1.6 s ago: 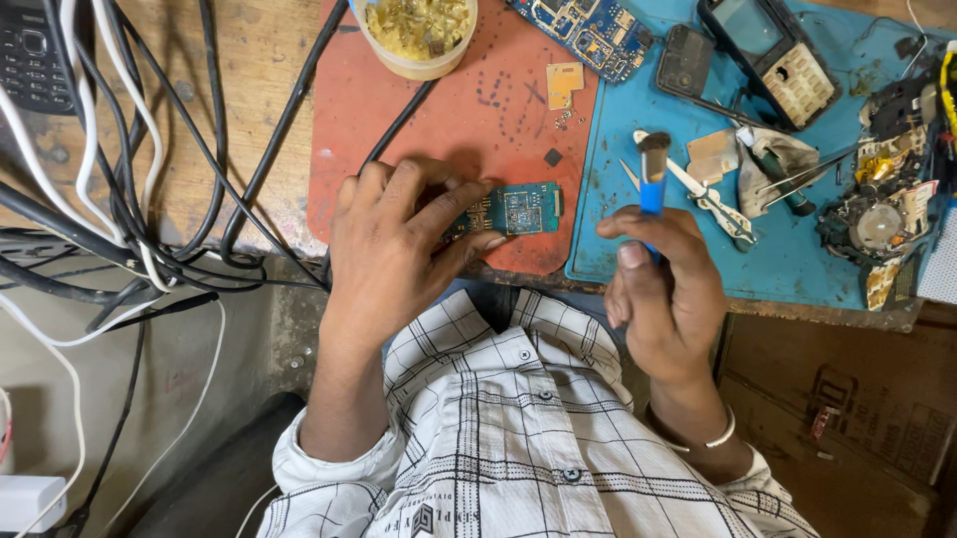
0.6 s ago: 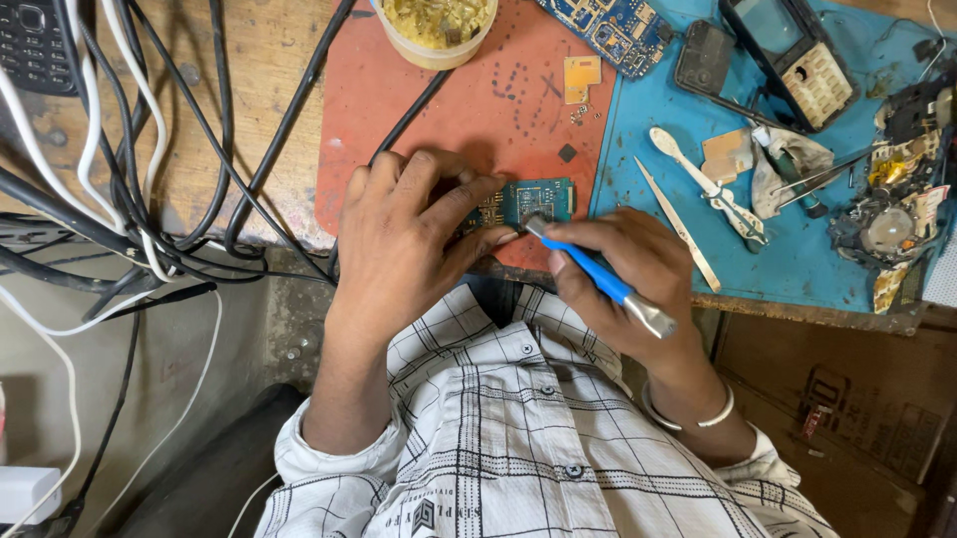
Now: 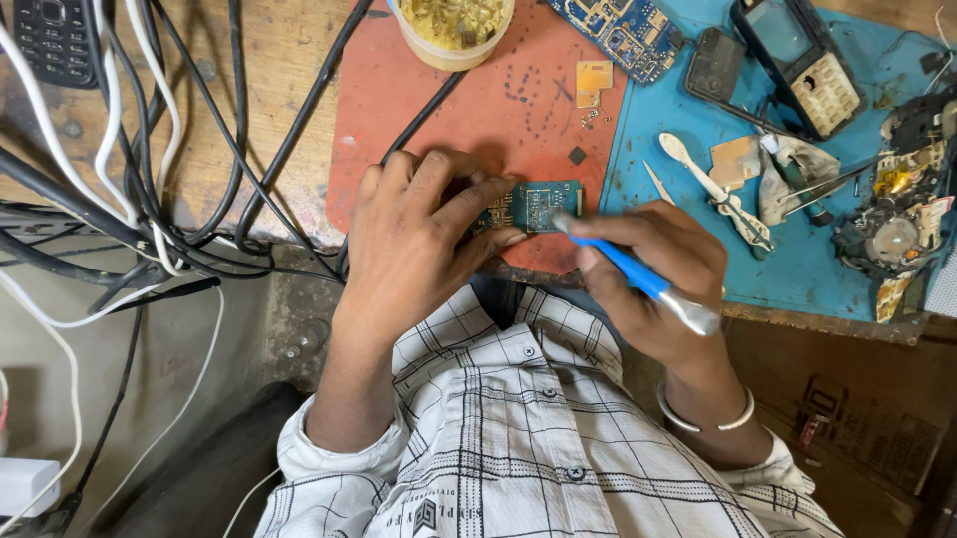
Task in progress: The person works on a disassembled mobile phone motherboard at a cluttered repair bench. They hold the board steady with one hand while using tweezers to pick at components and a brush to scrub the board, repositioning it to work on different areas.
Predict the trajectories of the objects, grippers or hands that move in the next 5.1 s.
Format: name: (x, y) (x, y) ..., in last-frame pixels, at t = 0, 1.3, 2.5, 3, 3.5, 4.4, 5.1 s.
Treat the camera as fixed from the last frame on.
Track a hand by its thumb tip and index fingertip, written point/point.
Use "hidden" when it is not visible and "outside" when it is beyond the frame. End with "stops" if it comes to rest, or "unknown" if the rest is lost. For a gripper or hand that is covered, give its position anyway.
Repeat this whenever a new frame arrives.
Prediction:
blue-handled brush: (636, 273) (743, 257) (869, 138) stops
curved metal tweezers: (827, 185) (827, 185) outside (600, 330) (633, 337) (625, 367) (646, 371)
left hand: (516, 237)/(510, 177) (519, 250)/(510, 193) (525, 259)/(514, 193) (550, 322)/(537, 304) (564, 354)/(522, 337) (545, 316)/(539, 306) (537, 356)/(556, 329)
right hand: (574, 247)/(574, 232) (734, 232)/(770, 229) (890, 228)/(919, 222) (567, 335)/(589, 302) (625, 380)/(619, 324) (566, 359)/(581, 332) (614, 383)/(597, 344)

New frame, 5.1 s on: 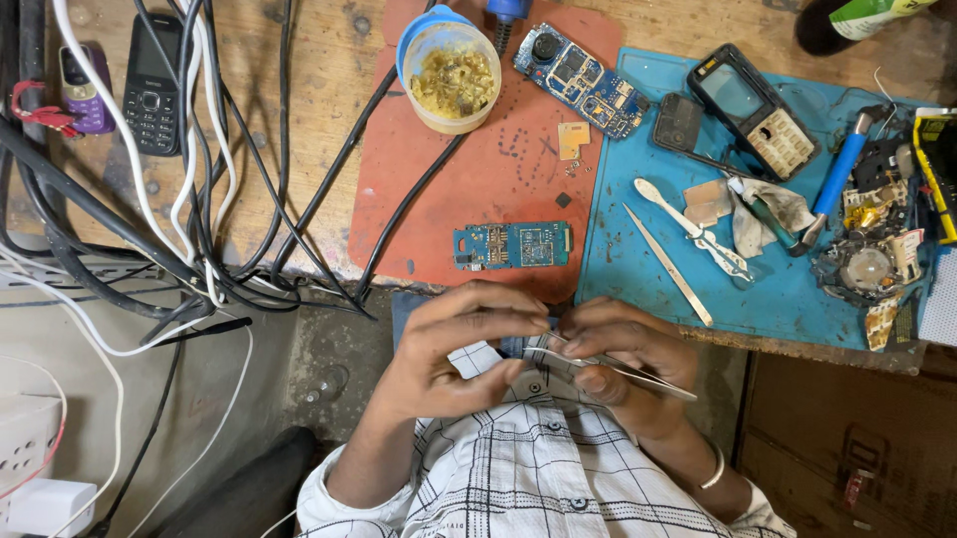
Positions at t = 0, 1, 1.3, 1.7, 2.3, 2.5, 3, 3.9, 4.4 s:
teal phone motherboard: (511, 247) (511, 247) (512, 231) stops
curved metal tweezers: (616, 371) (584, 306) (572, 296) (564, 294) (549, 293) (548, 292) (549, 296) (552, 294) (561, 298)
left hand: (518, 360)/(533, 333) (490, 267)/(457, 210) (489, 255)/(464, 206) stops
right hand: (586, 382)/(574, 350) (555, 280)/(557, 257) (546, 271)/(546, 251) (540, 272)/(539, 250) (531, 267)/(530, 248) (530, 265)/(531, 245) (528, 270)/(529, 253) (529, 266)/(534, 251) (535, 267)/(545, 251)

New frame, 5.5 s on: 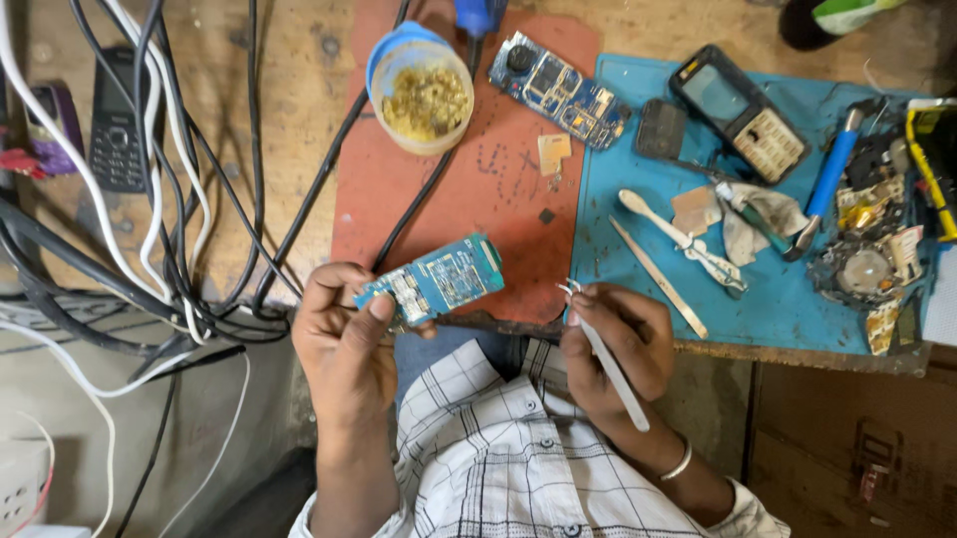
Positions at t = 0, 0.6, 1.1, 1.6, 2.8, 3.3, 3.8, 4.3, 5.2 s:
teal phone motherboard: (431, 282) (490, 278) (500, 298) (511, 310) (536, 286) (520, 277) (514, 272) (508, 264) (485, 252)
curved metal tweezers: (607, 359) (618, 357) (609, 349) (599, 352) (676, 357) (663, 363) (650, 362) (637, 346) (621, 340)
left hand: (381, 299)/(367, 277) (455, 302)/(458, 266) (461, 313)/(464, 279) (471, 317)/(471, 285) (488, 316)/(492, 275) (455, 288)/(464, 256) (451, 265)/(449, 235) (448, 258)/(447, 233) (492, 287)/(458, 225)
right hand: (572, 327)/(582, 300) (595, 321)/(602, 287) (560, 314)/(597, 301) (558, 292)/(593, 305) (611, 292)/(670, 299) (595, 299)/(652, 306) (584, 309)/(638, 313) (576, 291)/(622, 298) (626, 310)/(617, 274)

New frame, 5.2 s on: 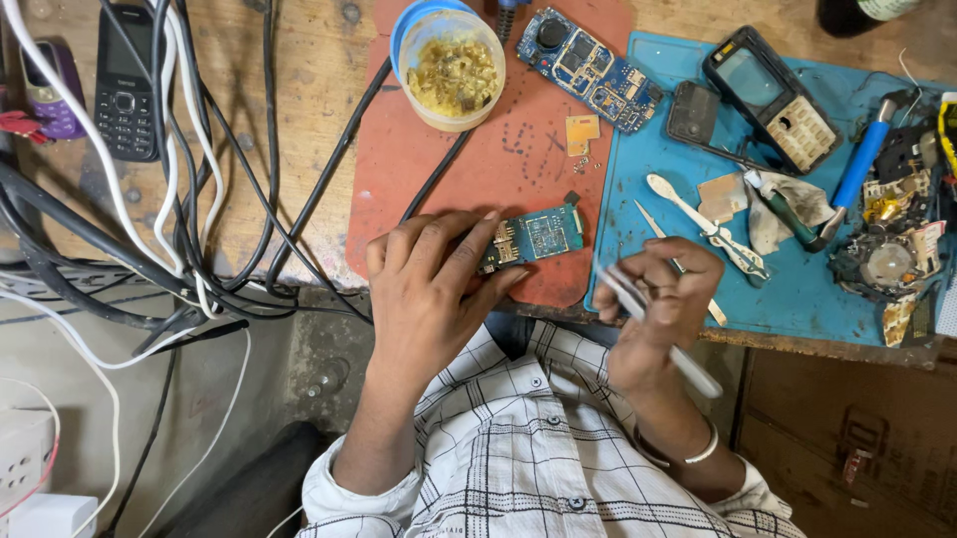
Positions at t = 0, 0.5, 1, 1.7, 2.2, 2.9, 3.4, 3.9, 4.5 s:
curved metal tweezers: (658, 332) (601, 309) (585, 316) stops
right hand: (668, 302)/(652, 265) (567, 293)/(591, 272) (556, 298)/(570, 274) (553, 296)/(566, 274) (554, 293)/(567, 271) (554, 292)/(567, 275) (560, 289)/(574, 272) (558, 290)/(573, 273) (554, 294)/(568, 276)

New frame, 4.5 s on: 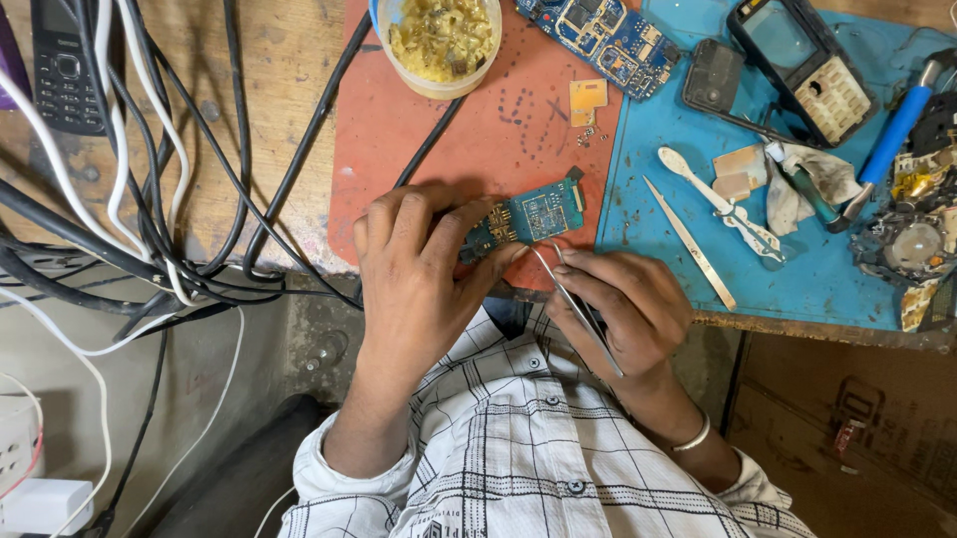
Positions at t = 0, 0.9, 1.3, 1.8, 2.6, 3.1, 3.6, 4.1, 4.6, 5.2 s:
teal phone motherboard: (522, 218) (520, 221) (520, 242) (522, 252) (515, 245) (517, 247) stops
curved metal tweezers: (583, 311) (638, 294) (639, 294) (636, 273) (610, 238) (604, 238) (606, 241) (611, 236) (613, 233) (604, 237)
left hand: (520, 253)/(486, 201) (517, 253)/(484, 203) (544, 299)/(473, 250) (543, 318)/(530, 268) (533, 307)/(525, 266) (534, 311)/(528, 267) stops
right hand: (553, 289)/(568, 272) (605, 268)/(630, 244) (611, 268)/(631, 243) (592, 256)/(604, 232) (565, 225)/(571, 202) (561, 224)/(569, 204) (561, 229)/(567, 207) (563, 226)/(570, 204) (570, 219)/(579, 202) (563, 226)/(569, 204)

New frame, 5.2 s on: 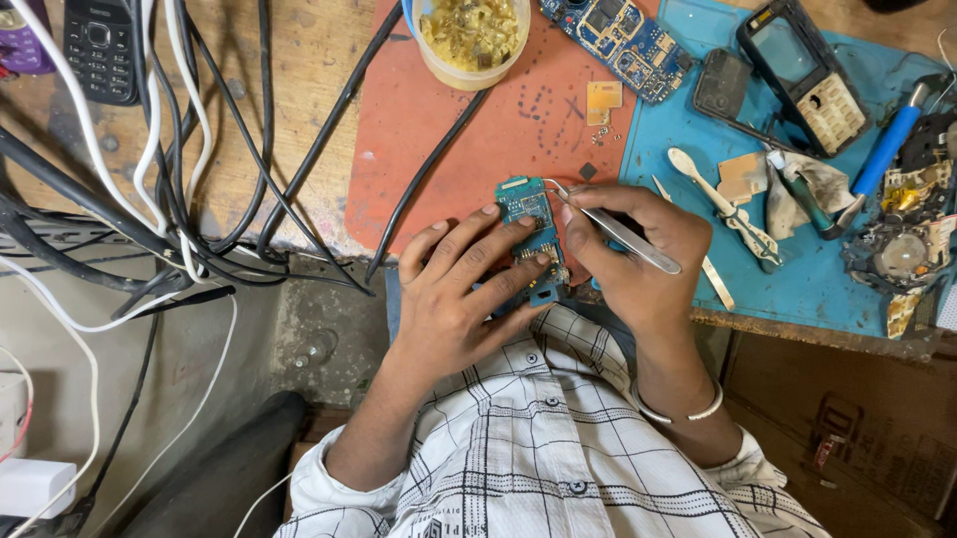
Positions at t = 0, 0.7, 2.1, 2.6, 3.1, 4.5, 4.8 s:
teal phone motherboard: (532, 242) (528, 238) (532, 239) (544, 229) (544, 222) (538, 213) (538, 213)
curved metal tweezers: (615, 229) (603, 229) (602, 233) (615, 225) (623, 252) (585, 203) (586, 204)
left hand: (543, 304)/(543, 259) (541, 302)/(540, 257) (550, 301)/(543, 259) (570, 295)/(508, 195) (579, 278)/(500, 222) stops
right hand: (575, 218)/(582, 196) (555, 217)/(561, 198) (557, 213)/(573, 194) (569, 216)/(593, 193) (580, 238)/(599, 214) (537, 198)/(548, 183) (539, 199)/(547, 185)

